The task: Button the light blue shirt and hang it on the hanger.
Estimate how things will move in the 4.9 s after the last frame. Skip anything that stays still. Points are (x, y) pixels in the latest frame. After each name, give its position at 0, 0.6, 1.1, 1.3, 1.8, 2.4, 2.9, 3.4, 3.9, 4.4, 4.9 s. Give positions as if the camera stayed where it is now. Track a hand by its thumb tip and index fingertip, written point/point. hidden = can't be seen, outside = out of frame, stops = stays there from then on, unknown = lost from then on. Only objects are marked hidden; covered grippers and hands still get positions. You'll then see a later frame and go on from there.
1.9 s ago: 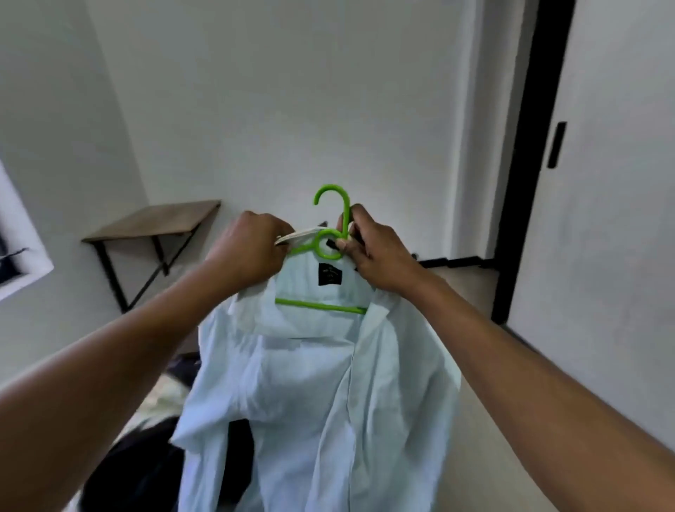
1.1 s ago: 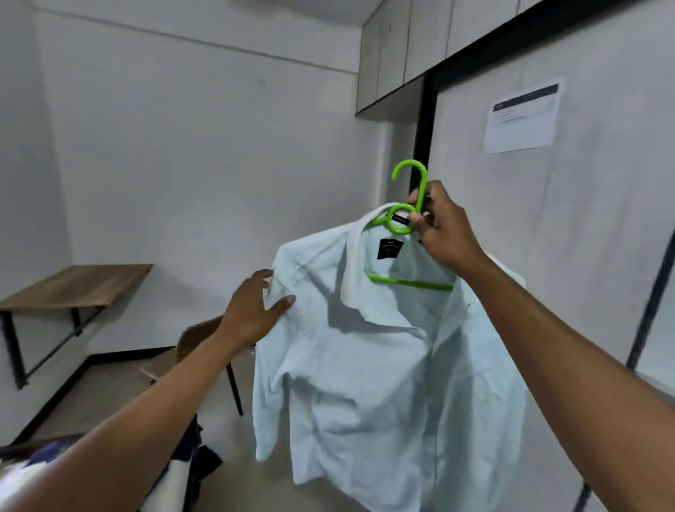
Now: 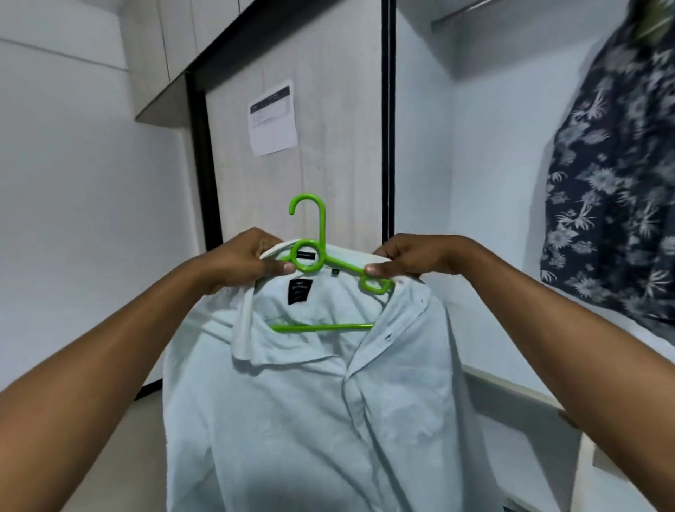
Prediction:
light blue shirt: (327, 396) (240, 361) (233, 353) (225, 352) (226, 357) (242, 373) (280, 384) (283, 400) (252, 401) (275, 364) (336, 297)
green plastic hanger: (309, 268) (250, 234) (218, 231) (216, 229) (221, 231) (251, 242) (269, 240) (283, 255) (273, 248) (282, 239) (323, 153)
left hand: (295, 270)/(266, 267) (236, 228)/(220, 234) (201, 230)/(182, 239) (202, 227)/(186, 235) (205, 228)/(183, 235) (229, 222)/(213, 244) (250, 221)/(225, 250) (219, 249)/(226, 268) (176, 285)/(184, 274) (227, 256)/(225, 252) (285, 188)/(308, 183)
right hand: (364, 272)/(381, 282) (348, 267)/(341, 257) (339, 254)/(348, 258) (343, 250)/(349, 254) (370, 270)/(362, 270) (256, 168)/(260, 199) (248, 157)/(257, 190) (277, 171)/(285, 205) (275, 169)/(284, 202) (329, 200)/(338, 225) (428, 185)/(467, 218)

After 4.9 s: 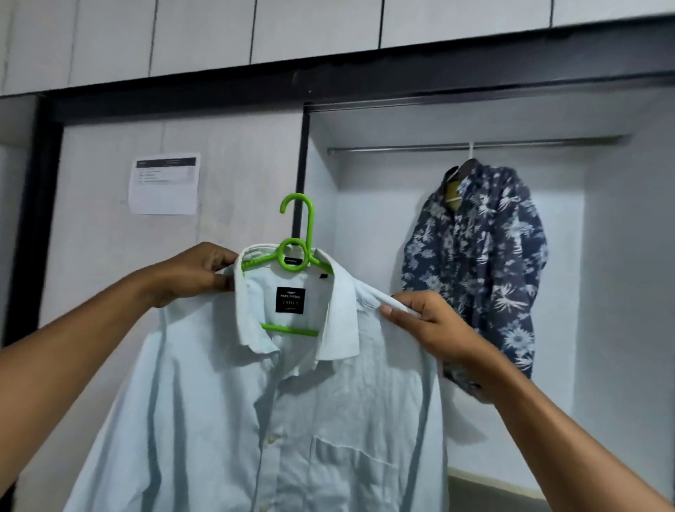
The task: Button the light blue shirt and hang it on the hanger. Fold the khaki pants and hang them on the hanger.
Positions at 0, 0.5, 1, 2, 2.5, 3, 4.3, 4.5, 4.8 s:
light blue shirt: (280, 396) (428, 300) (447, 276) (462, 248) (469, 259) (455, 296) hidden hidden hidden
green plastic hanger: (293, 266) (428, 201) (447, 179) (451, 173) (456, 174) (456, 174) hidden hidden hidden
left hand: (249, 291)/(255, 280) (427, 208)/(412, 210) (441, 204)/(426, 205) (454, 197)/(447, 198) (443, 205)/(436, 205) (446, 235)/(440, 242) unknown
right hand: (379, 306)/(398, 330) (486, 213)/(501, 230) (483, 193)/(484, 197) (477, 165)/(481, 162) (499, 167)/(507, 162) (487, 215)/(494, 212) outside unknown

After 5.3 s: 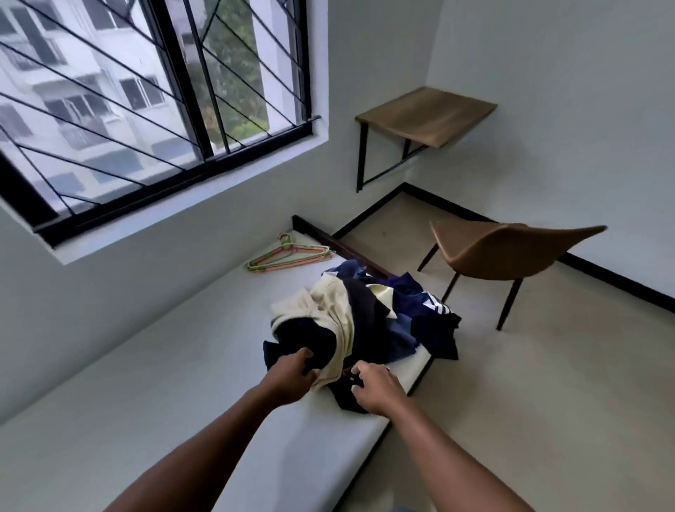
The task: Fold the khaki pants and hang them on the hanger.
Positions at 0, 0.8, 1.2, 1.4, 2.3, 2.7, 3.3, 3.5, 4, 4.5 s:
khaki pants: (325, 315) (316, 315) (303, 297) (289, 270) (317, 180) (319, 196) (314, 201) (296, 198) (247, 255) outside
left hand: (319, 370)/(310, 355) (317, 309)/(305, 307) (302, 287)/(289, 282) (292, 264)/(266, 250) (320, 185)/(292, 176) (285, 173)/(291, 173) (288, 129)/(295, 135) (238, 114)/(275, 122) (200, 200)/(118, 139) (7, 340)/outside
right hand: (353, 389)/(355, 376) (337, 300)/(343, 303) (299, 254)/(303, 252) (265, 211)/(269, 215) (281, 4)/(273, 8) (353, 136)/(359, 141) (338, 194)/(332, 184) (321, 176)/(320, 173) (269, 178)/(256, 177) (199, 317)/(199, 375)

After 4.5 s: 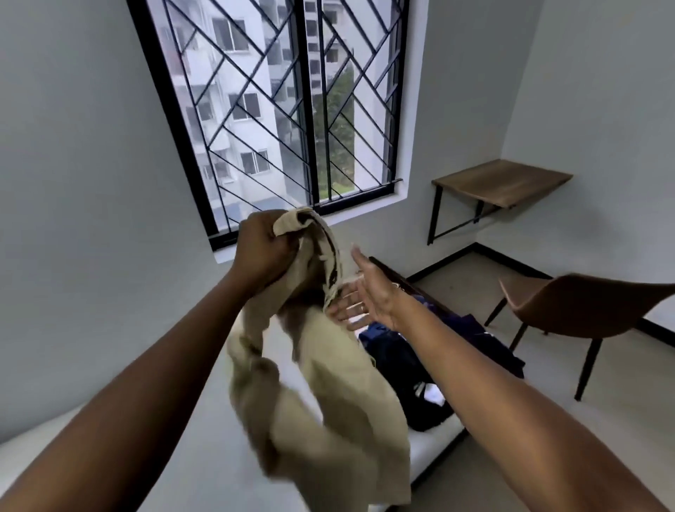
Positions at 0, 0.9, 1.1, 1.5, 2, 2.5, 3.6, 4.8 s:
khaki pants: (316, 359) (186, 365) (204, 357) (175, 383) (283, 370) (241, 391) (286, 341) (235, 433)
left hand: (296, 229)/(291, 243) (77, 260)/(76, 262) (78, 242)/(88, 241) outside/(7, 135) (186, 201)/(163, 237) (231, 201)/(220, 250) (207, 304)/(224, 282) (178, 421)/(186, 426)
right hand: (349, 247)/(332, 293) (306, 264)/(322, 249) (331, 232)/(374, 196) (391, 282)/(376, 190) (368, 190)/(386, 198) (267, 209)/(258, 219) (348, 62)/(359, 76) (291, 328)/(296, 327)

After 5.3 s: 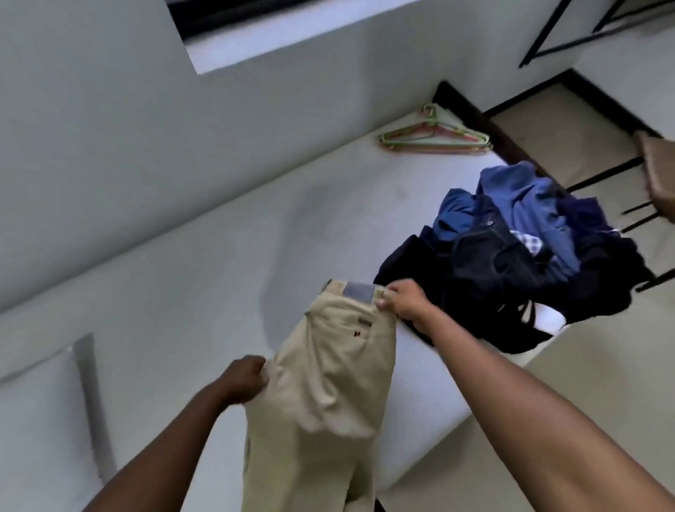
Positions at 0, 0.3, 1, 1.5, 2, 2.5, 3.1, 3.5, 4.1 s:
khaki pants: (322, 396) (313, 304) (320, 296) (308, 332) (314, 330) (313, 327) (307, 331) stops
left hand: (267, 378)/(265, 385) (261, 233)/(255, 229) (297, 423)/(291, 416) (270, 508)/(270, 511) (278, 447)/(271, 446) (284, 458)/(268, 455) (254, 480)/(255, 489) (256, 491)/(254, 502) (280, 389)/(289, 393)
right hand: (380, 308)/(388, 307) (378, 172)/(387, 167) (333, 413)/(346, 399) (328, 485)/(328, 471) (342, 442)/(346, 447) (341, 459)/(341, 472) (321, 470)/(323, 487) (323, 497)/(326, 499) (330, 404)/(331, 414)

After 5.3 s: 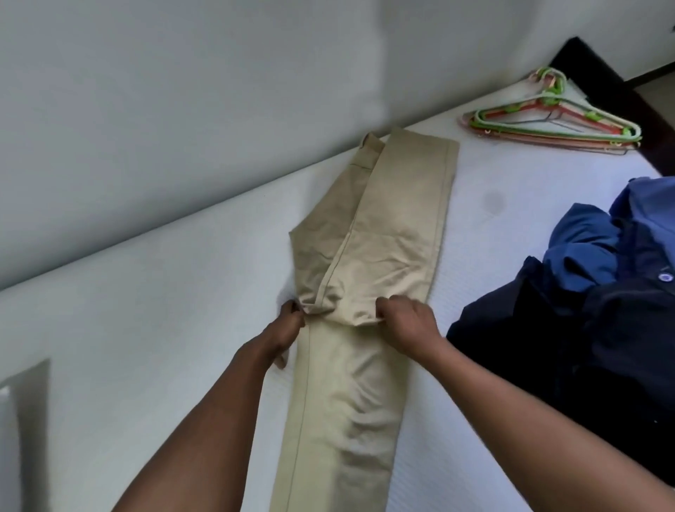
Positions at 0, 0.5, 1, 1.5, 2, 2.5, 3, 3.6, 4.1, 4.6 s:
khaki pants: (361, 311) (356, 309) (344, 373) (339, 297) stops
white plastic hanger: (553, 114) (553, 114) (553, 114) (553, 114) (553, 114) (553, 114) (553, 114) (553, 114) (557, 116) (643, 92)
left hand: (302, 318)/(302, 305) (314, 336)/(293, 300) outside outside outside outside outside outside/(642, 185) (607, 239)/(577, 220) (623, 218)/(586, 202)
right hand: (384, 324)/(383, 311) (409, 244)/(426, 214) outside outside outside outside outside outside (630, 134)/(639, 138) outside

